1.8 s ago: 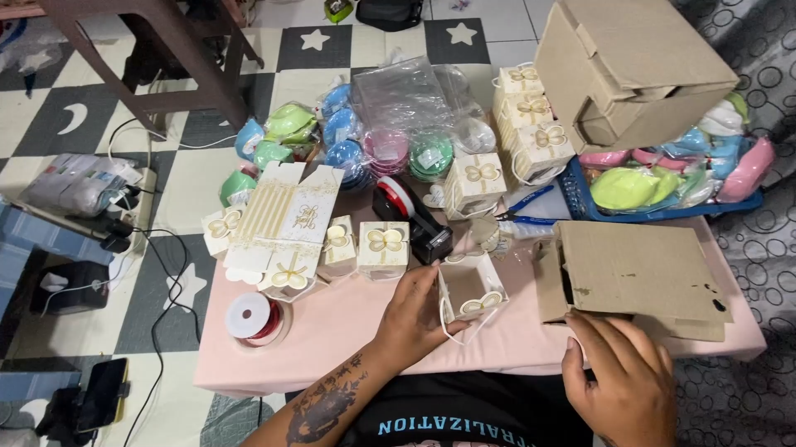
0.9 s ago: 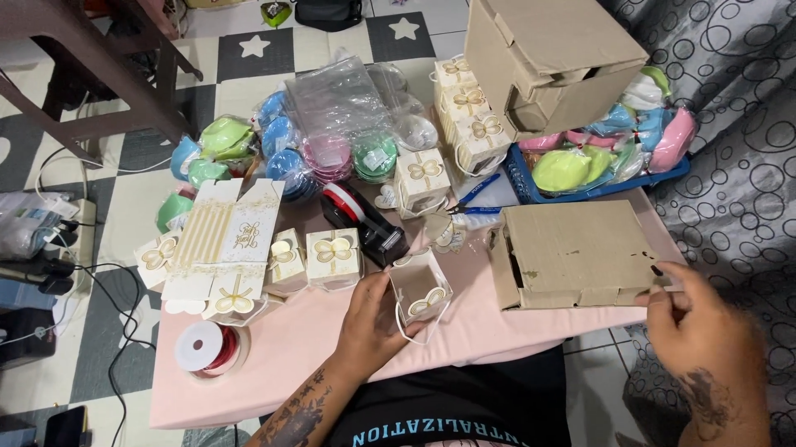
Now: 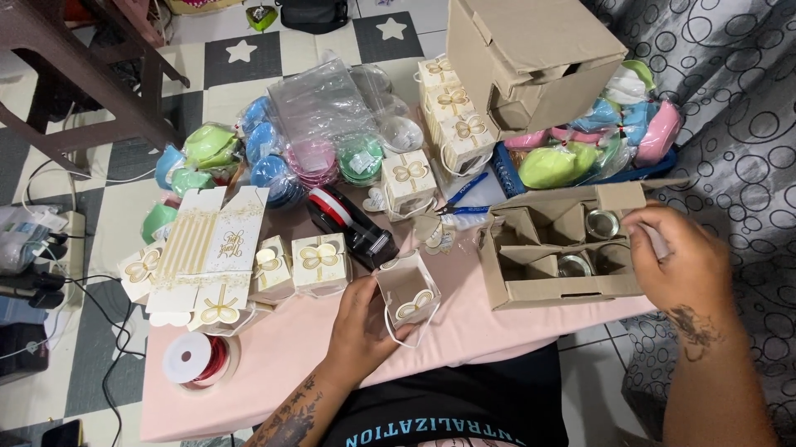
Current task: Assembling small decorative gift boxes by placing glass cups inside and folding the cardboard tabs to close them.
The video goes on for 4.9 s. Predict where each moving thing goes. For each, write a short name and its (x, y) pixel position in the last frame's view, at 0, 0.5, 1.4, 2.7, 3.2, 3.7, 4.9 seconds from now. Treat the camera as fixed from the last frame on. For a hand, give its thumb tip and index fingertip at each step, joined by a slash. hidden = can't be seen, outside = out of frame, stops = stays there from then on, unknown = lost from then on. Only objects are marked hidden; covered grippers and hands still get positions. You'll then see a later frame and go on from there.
clear glass cup: (573, 267) (573, 267) (573, 267) (577, 269) (578, 275) (579, 270) (505, 253)
flat cardboard carton with dividers: (567, 248) (568, 251) (565, 253) (563, 261) (566, 268) (565, 265) (565, 254)
right hand: (637, 230)/(628, 219) (592, 235)/(607, 193) (587, 224)/(620, 231) (577, 275)/(572, 256) (579, 296)/(571, 258) (575, 290)/(582, 255) (539, 283)/(514, 249)

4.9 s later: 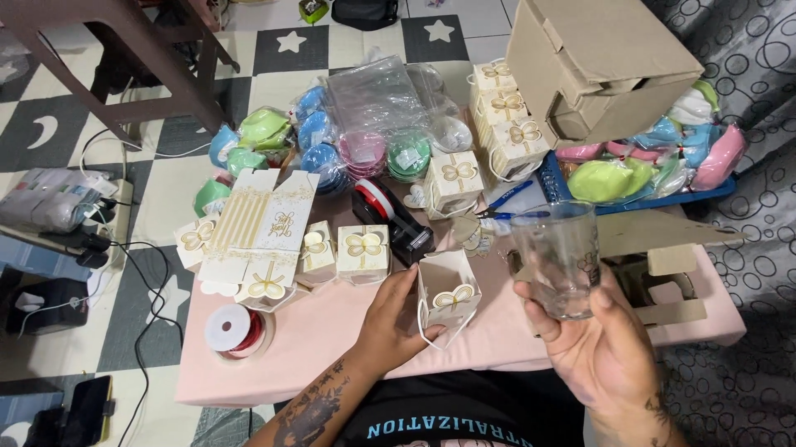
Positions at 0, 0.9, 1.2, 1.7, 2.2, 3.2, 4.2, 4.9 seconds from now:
cream gift box with gold butterfly: (448, 292) (438, 316) (439, 315) (437, 314) (433, 325) (447, 296) (457, 314) (451, 313)
clear glass cup: (558, 261) (484, 252) (480, 258) (468, 270) (457, 268) (436, 302) (449, 328) (443, 330)
left hand: (440, 329)/(414, 268) (423, 338)/(419, 283) (423, 339)/(419, 282) (423, 320)/(419, 272) (423, 316)/(432, 278) (408, 300)/(416, 266) (423, 320)/(422, 278) (427, 332)/(419, 279)
right hand: (594, 294)/(569, 257) (498, 277)/(506, 280) (489, 298)/(501, 288) (482, 303)/(477, 305) (465, 289)/(473, 306) (479, 302)/(462, 275) (483, 315)/(482, 298) (475, 315)/(471, 293)

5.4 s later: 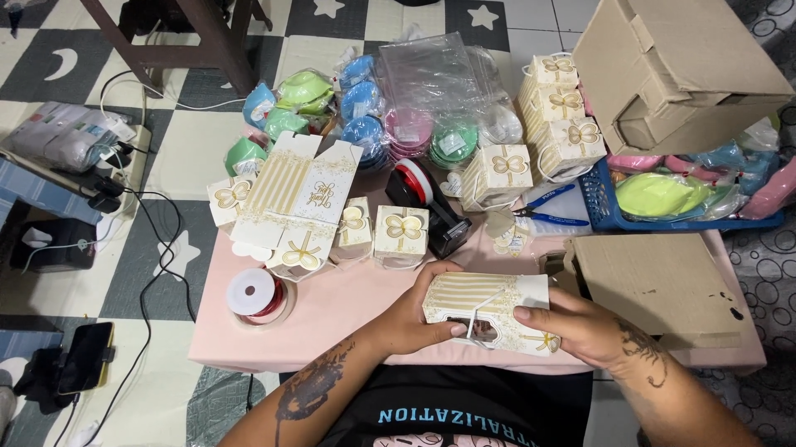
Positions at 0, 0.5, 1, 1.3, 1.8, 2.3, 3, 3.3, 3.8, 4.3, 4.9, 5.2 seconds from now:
cream gift box with gold butterfly: (488, 309) (478, 297) (457, 300) (457, 304) (456, 308) (475, 310) (475, 307) (477, 308) (482, 305) stops
clear glass cup: (476, 330) hidden hidden hidden hidden (470, 310) hidden hidden hidden hidden hidden hidden
left hand: (461, 328)/(459, 273) (460, 331)/(458, 269) (452, 334)/(448, 277) (452, 335)/(448, 279) (452, 339)/(450, 279) (452, 352)/(441, 272) (463, 339)/(481, 307) (464, 339)/(478, 310) (479, 341)/(493, 313) (486, 341)/(493, 314) (485, 336)/(498, 302) (484, 337)/(491, 300)
right hand: (521, 315)/(509, 289) (482, 328)/(483, 315) (433, 343)/(485, 326) (438, 351)/(480, 327) (442, 351)/(469, 328) (534, 328)/(530, 301) (492, 340)/(496, 309) (496, 338)/(493, 309) (536, 319)/(505, 300) (516, 307)/(515, 318) (512, 301)/(497, 277) (516, 312)/(518, 285)

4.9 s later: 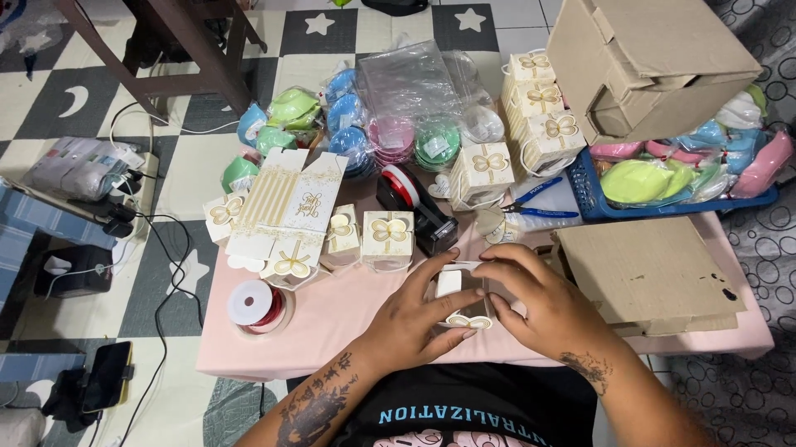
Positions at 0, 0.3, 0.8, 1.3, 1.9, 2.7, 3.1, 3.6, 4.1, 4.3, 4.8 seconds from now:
left hand: (468, 330)/(478, 296) (469, 332)/(472, 295) (468, 333)/(470, 292) (473, 334)/(479, 296) (491, 337)/(466, 281) (474, 351)/(443, 290) (468, 349)/(442, 294) (465, 344)/(461, 288) (476, 336)/(484, 296) (477, 333)/(484, 293) (478, 333)/(478, 298)
right hand: (494, 295)/(476, 272) (501, 305)/(500, 279) (500, 311)/(491, 295) (505, 310)/(495, 289) (497, 305)/(499, 292) (493, 291)/(486, 289) (501, 292)/(494, 280) (500, 306)/(475, 288) (496, 297)/(481, 273) (501, 293)/(487, 269) (492, 301)/(478, 291)

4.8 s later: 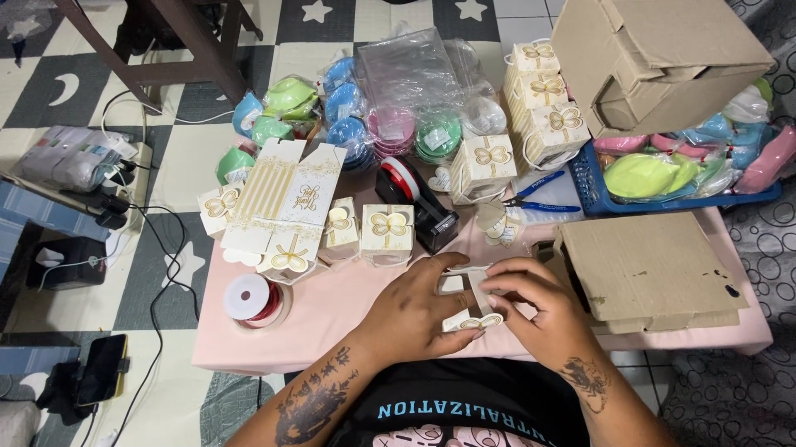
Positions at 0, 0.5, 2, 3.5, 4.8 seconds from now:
cream gift box with gold butterfly: (470, 299) (464, 299) (448, 287) stops
left hand: (480, 330)/(481, 294) (479, 331)/(471, 298) (442, 311)/(441, 298) (441, 316)/(439, 306) (420, 277)/(440, 266)
right hand: (494, 297)/(480, 287) (480, 300)/(492, 291) (466, 281)/(477, 256) (454, 310)/(453, 298) (463, 275)/(448, 265)

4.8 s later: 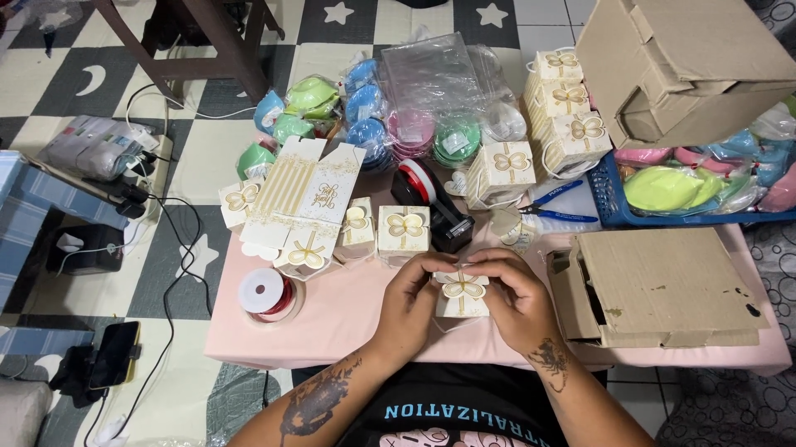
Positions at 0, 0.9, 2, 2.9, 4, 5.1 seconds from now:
left hand: (435, 279)/(456, 270) (445, 278)/(450, 257) (448, 283)/(454, 270) (455, 298)/(465, 275) (466, 311)/(476, 290) (453, 301)/(451, 297)
right hand: (479, 280)/(464, 269) (479, 262)/(470, 256) (478, 284)/(444, 264) (502, 271)/(474, 250) (508, 272)/(477, 251) (483, 293)/(479, 276)

